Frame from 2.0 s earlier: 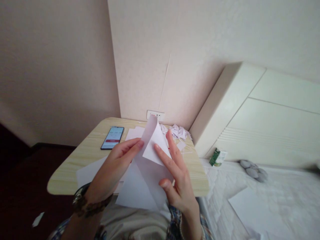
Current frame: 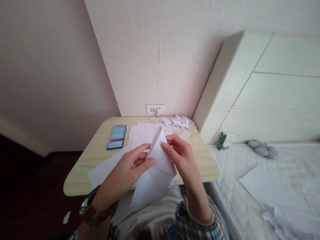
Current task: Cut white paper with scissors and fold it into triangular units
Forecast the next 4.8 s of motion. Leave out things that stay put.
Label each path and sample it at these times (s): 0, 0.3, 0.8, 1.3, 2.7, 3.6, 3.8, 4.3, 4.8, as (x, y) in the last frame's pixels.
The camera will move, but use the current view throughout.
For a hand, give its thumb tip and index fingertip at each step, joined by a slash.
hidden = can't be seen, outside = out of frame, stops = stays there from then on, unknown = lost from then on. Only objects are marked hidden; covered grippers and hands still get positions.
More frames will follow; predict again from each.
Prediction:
white paper sheet with diagonal creases: (157, 169) (156, 166) (154, 170) (155, 170) (158, 178) (157, 172) (157, 172) (156, 173) (153, 170)
left hand: (158, 160)/(158, 149) (157, 158)/(158, 151) (154, 159)/(156, 159) (155, 162)/(154, 165) (156, 166)/(162, 166) (153, 148)/(152, 147) (153, 148)/(152, 146) (148, 145)/(146, 142) (146, 145)/(143, 140)
right hand: (160, 143)/(160, 145) (160, 143)/(161, 142) (157, 145)/(160, 143) (158, 146)/(162, 143) (163, 153)/(156, 139) (160, 148)/(162, 150) (160, 150)/(163, 155) (160, 154)/(165, 158) (159, 157)/(161, 153)

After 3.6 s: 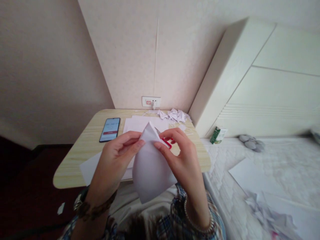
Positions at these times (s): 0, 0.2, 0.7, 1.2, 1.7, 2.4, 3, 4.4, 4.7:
white paper sheet with diagonal creases: (151, 163) (151, 164) (150, 165) (147, 162) (148, 162) (147, 163) (148, 172) (166, 137) (172, 135)
left hand: (148, 140)/(147, 138) (147, 140)/(146, 137) (143, 136)/(140, 133) (140, 136)/(137, 131) (142, 138)/(136, 132) (140, 135)/(135, 131) (134, 134)/(132, 138) unknown
right hand: (155, 140)/(157, 142) (155, 142)/(158, 147) (154, 146)/(160, 150) (154, 149)/(156, 145) (155, 150)/(158, 149) (155, 151)/(158, 153) (152, 158)/(154, 163) (185, 137)/(177, 137) (189, 139)/(183, 138)

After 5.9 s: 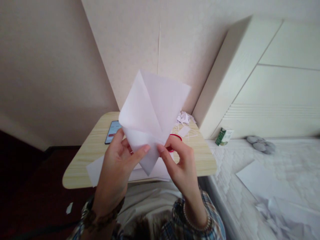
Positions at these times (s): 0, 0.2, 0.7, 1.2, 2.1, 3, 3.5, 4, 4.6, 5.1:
white paper sheet with diagonal creases: (151, 118) (151, 117) (150, 123) (144, 125) (175, 109) (175, 108) (170, 114) (165, 118) (154, 129) (157, 127)
left hand: (151, 142)/(139, 126) (146, 139)/(140, 129) (134, 137)/(128, 134) (123, 134)/(119, 140) (162, 151)/(162, 152) (168, 156)/(168, 149) (159, 145)/(158, 146) (149, 139)/(144, 139) (131, 130)/(131, 139) (145, 131)/(143, 142)
right hand: (157, 145)/(164, 160) (159, 144)/(165, 161) (162, 147)/(170, 163) (159, 148)/(167, 164) (175, 134)/(175, 151) (177, 137)/(178, 153) (174, 142)/(177, 160) (170, 146)/(176, 163) (165, 148)/(171, 165) (166, 142)/(169, 158)

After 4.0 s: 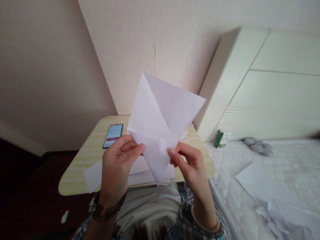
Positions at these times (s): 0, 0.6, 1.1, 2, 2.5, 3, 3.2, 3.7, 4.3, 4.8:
white paper sheet with diagonal creases: (161, 122) (150, 133) (153, 130) (150, 139) (153, 154) (187, 146) (171, 141) (157, 159) (151, 159) (160, 154)
left hand: (146, 143)/(141, 143) (128, 134)/(128, 144) (142, 135)/(140, 146) (136, 142)/(137, 146) (148, 149)/(153, 152) (113, 137)/(118, 140) (140, 143)/(141, 133) (137, 140)/(134, 140) (130, 138)/(124, 134) (139, 139)/(127, 129)
right hand: (167, 149)/(172, 166) (161, 151)/(168, 169) (163, 146)/(166, 161) (159, 154)/(159, 164) (158, 146)/(154, 151) (205, 140)/(205, 145) (195, 139)/(196, 146) (184, 144)/(180, 140) (176, 167)/(170, 164) (183, 161)/(188, 134)

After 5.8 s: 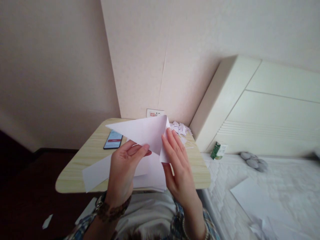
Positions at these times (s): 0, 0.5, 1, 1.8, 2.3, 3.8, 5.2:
white paper sheet with diagonal creases: (149, 134) (159, 137) (170, 158) (165, 163) (166, 164) (166, 152) (160, 187)
left hand: (151, 143)/(148, 143) (152, 146)/(149, 149) (157, 155)/(154, 157) (161, 155)/(165, 160) (159, 155)/(160, 161) (156, 150)/(152, 143) (155, 153)/(159, 155)
right hand: (165, 161)/(164, 135) (195, 152)/(185, 135) (200, 148)/(186, 146) (168, 158)/(165, 161) (175, 157)/(172, 162) (186, 156)/(185, 148) (197, 172)/(187, 172)

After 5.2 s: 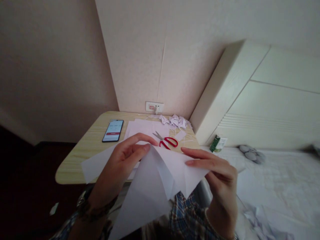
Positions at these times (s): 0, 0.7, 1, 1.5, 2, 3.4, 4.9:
white paper sheet with diagonal creases: (158, 179) (169, 178) (172, 180) (162, 163) (161, 176) (154, 144) (162, 164)
left hand: (152, 145)/(157, 147) (155, 148)/(163, 152) (158, 152)/(165, 154) (153, 151)/(159, 149) (154, 152)/(162, 147) (131, 129)/(131, 125) (152, 160)/(152, 165)
right hand: (197, 163)/(186, 164) (198, 161)/(187, 161) (198, 160)/(190, 163) (188, 162)/(183, 152) (198, 180)/(176, 169) (190, 153)/(198, 123) (168, 153)/(166, 158)

